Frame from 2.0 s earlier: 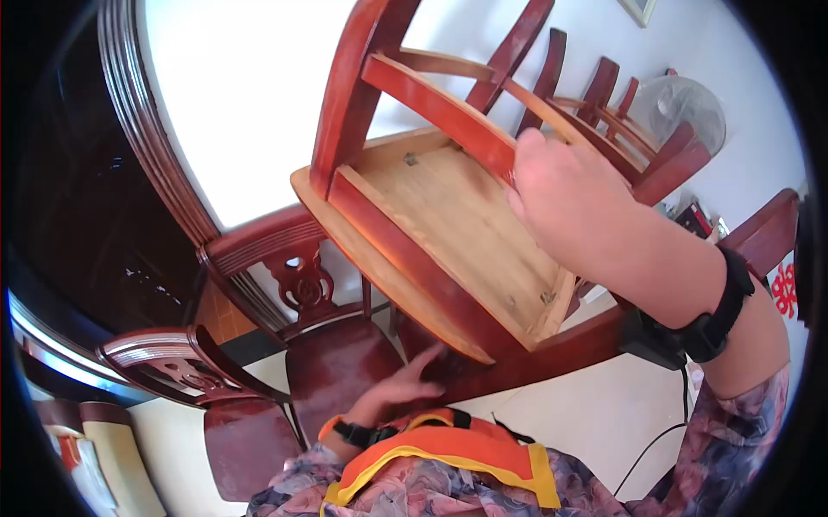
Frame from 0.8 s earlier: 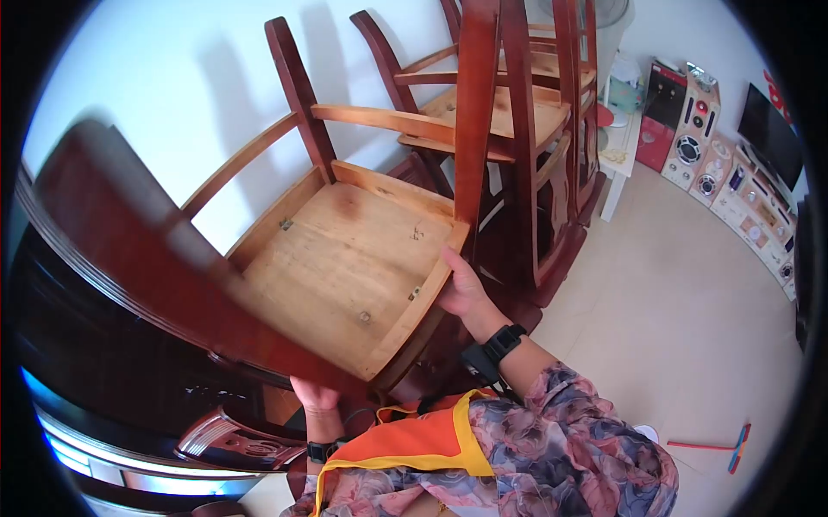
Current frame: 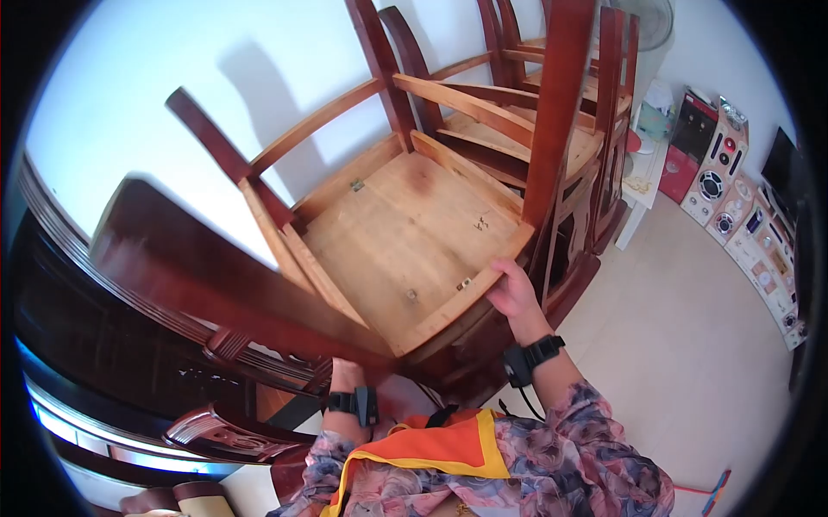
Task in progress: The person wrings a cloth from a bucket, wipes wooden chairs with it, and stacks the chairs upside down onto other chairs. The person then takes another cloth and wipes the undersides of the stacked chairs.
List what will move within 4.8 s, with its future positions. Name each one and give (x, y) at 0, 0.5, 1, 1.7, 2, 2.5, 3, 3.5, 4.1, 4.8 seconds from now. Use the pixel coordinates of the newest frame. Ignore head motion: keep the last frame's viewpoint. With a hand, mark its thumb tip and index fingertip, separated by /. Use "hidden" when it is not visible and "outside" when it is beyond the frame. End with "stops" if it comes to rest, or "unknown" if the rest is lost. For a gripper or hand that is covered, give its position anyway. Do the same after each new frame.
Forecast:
red wooden chair: (285, 368) (285, 368) (285, 368) (285, 368) (285, 368) (285, 368) (343, 401) (353, 406) (367, 399) (367, 399)
left hand: (329, 332)/(354, 321) (331, 318)/(349, 306) (338, 300)/(351, 293) (339, 303)/(349, 293) (339, 301)/(350, 289) (367, 422)/(375, 419) (403, 440)/(413, 445) (420, 443)/(423, 446) outside outside
right hand: (493, 262)/(485, 251) (493, 251)/(483, 245) (495, 247)/(484, 242) (495, 243)/(490, 241) (498, 242)/(495, 241) (516, 259)/(499, 263) (478, 357)/(476, 356) (473, 387)/(473, 387) (414, 437)/(411, 436) outside

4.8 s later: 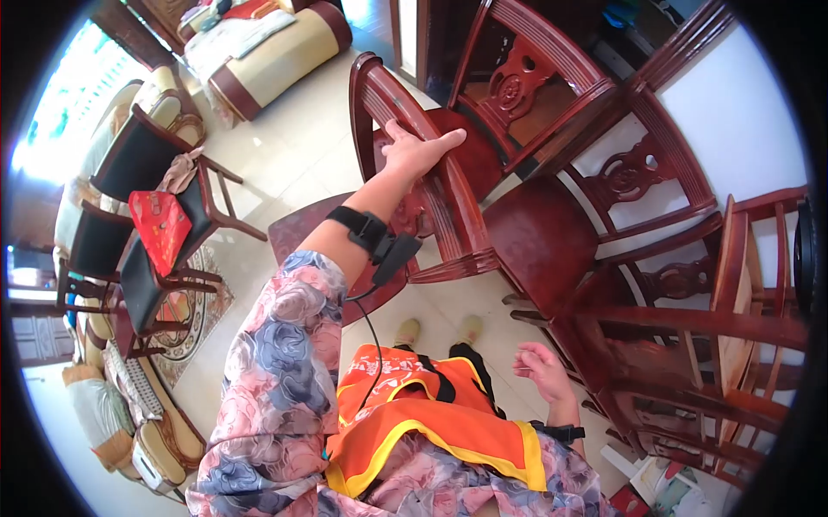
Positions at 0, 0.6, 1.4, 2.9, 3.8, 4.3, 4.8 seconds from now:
red wooden chair: (382, 226) (328, 253) (280, 298) outside (625, 503) (644, 501) (632, 482)
left hand: (461, 142)/(388, 124) (322, 180)/(292, 157) (157, 265)/(182, 257) outside/(648, 512) (654, 482)/(660, 467) (665, 476)/(673, 460) (559, 401)/(554, 389)
right hand: (527, 353)/(522, 346) (483, 337)/(476, 327) (235, 389)/(234, 370) outside (650, 511)/(656, 509) (603, 510)/(605, 505) (601, 463)/(601, 457)

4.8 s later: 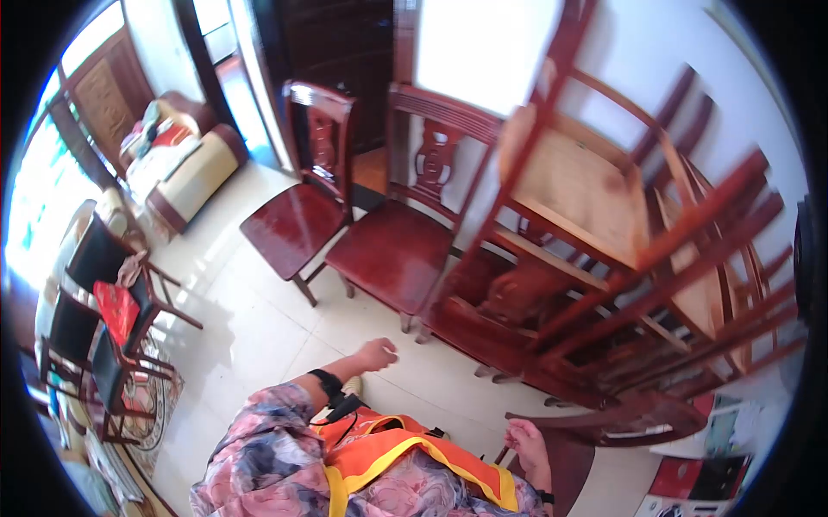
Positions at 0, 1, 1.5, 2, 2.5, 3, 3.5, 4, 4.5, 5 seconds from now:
red wooden chair: (308, 207) (303, 189) (248, 214) (232, 289) (237, 322) (246, 220) (358, 125) (457, 159) (437, 169) (453, 161)
left hand: (397, 362)/(394, 356) (197, 261)/(199, 265) (193, 130)/(196, 142) (126, 262)/(126, 261) (133, 362)/(130, 361) (162, 360)/(170, 360) (272, 291)/(286, 295) (375, 268)/(382, 277) (341, 225)/(334, 217) (337, 187)/(335, 180)
right hand: (511, 429)/(509, 423) (339, 117)/(358, 109) (203, 177)/(211, 153) (246, 238)/(260, 234) (220, 271)/(227, 270) (171, 213)/(181, 203) (208, 145)/(208, 124) (356, 149)/(354, 128) (374, 156)/(376, 135) (379, 162)/(380, 144)

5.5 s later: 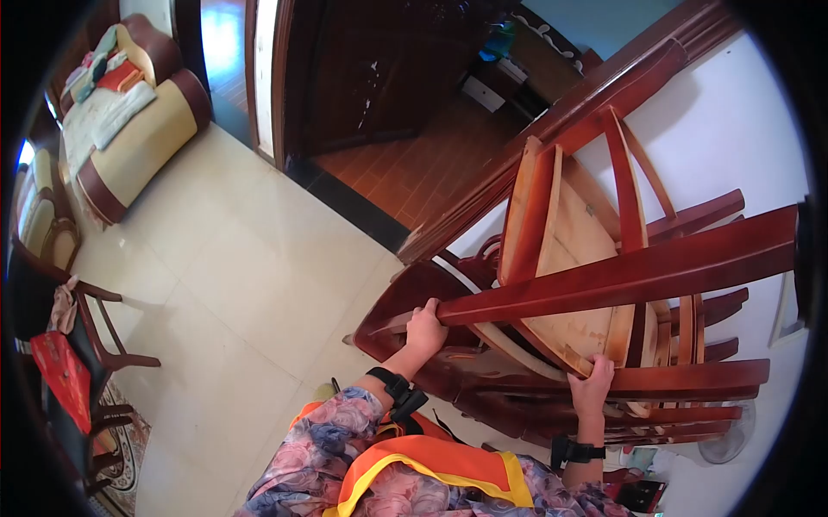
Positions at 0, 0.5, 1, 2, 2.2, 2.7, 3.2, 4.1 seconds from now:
red wooden chair: (408, 304) (408, 304) (408, 304) (408, 304) (408, 304) (426, 306) (419, 310) (429, 371)
red wooden chair: (569, 271) (565, 292) (562, 280) (559, 313) (566, 306) (589, 301) (578, 284) (557, 283)
left hand: (443, 323)/(438, 306) (441, 322)/(437, 304) (439, 322)/(433, 308) (430, 324)/(430, 303) (390, 329)/(381, 313) (406, 365)/(402, 361) (393, 371)/(387, 366) (425, 326)/(416, 303)
right hand: (573, 376)/(589, 360) (572, 377)/(590, 366) (575, 382)/(595, 375) (569, 385)/(583, 373) (568, 385)/(583, 371) (576, 390)/(587, 381) (572, 374)/(588, 365) (578, 385)/(599, 375)

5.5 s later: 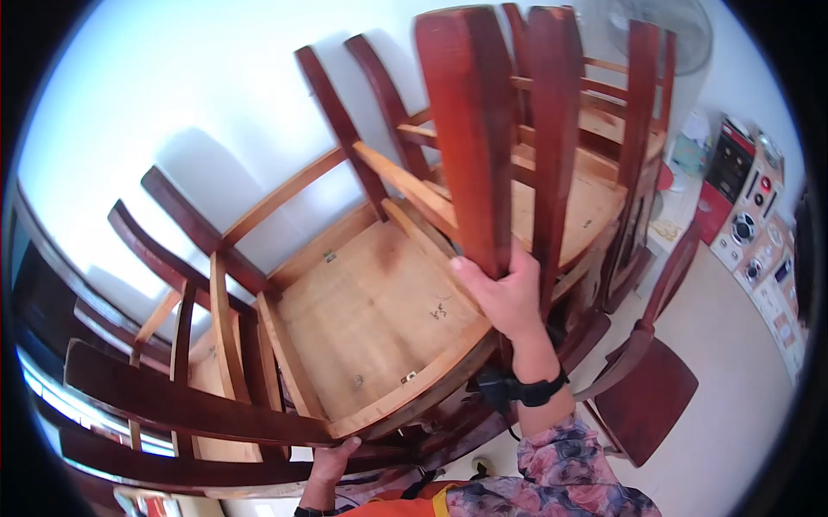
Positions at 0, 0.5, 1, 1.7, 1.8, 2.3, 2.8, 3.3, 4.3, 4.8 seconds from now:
red wooden chair: (375, 317) (370, 322) (386, 312) (426, 248) stops
red wooden chair: (220, 381) (220, 381) (220, 381) (230, 429) (231, 421) (229, 427) (238, 423) stops
left hand: (358, 437)/(347, 416) (351, 438)/(339, 422) (360, 431)/(340, 408) (279, 506)/(263, 498) (274, 495)/(257, 488) (265, 490)/(258, 482) (280, 489)/(269, 479) outside unknown
right hand: (461, 261)/(473, 235) (457, 261)/(470, 235) (466, 238)/(487, 215) (207, 483)/(196, 432) (202, 464)/(197, 424) (196, 466)/(184, 431) (207, 471)/(196, 433) outside unknown

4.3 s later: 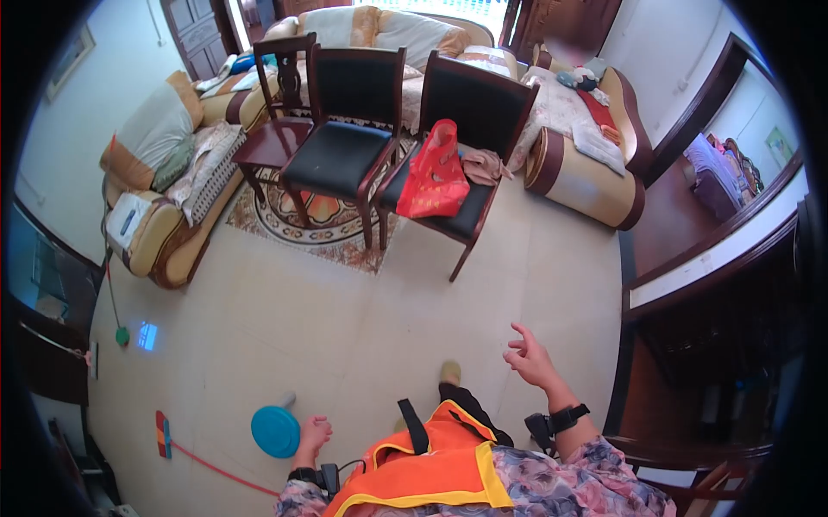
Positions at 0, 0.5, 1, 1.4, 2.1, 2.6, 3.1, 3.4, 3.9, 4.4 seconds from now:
pink cloth: (484, 167) (484, 167) (488, 182) (526, 205) (617, 480) outside hidden (702, 509) (700, 505) (707, 513)

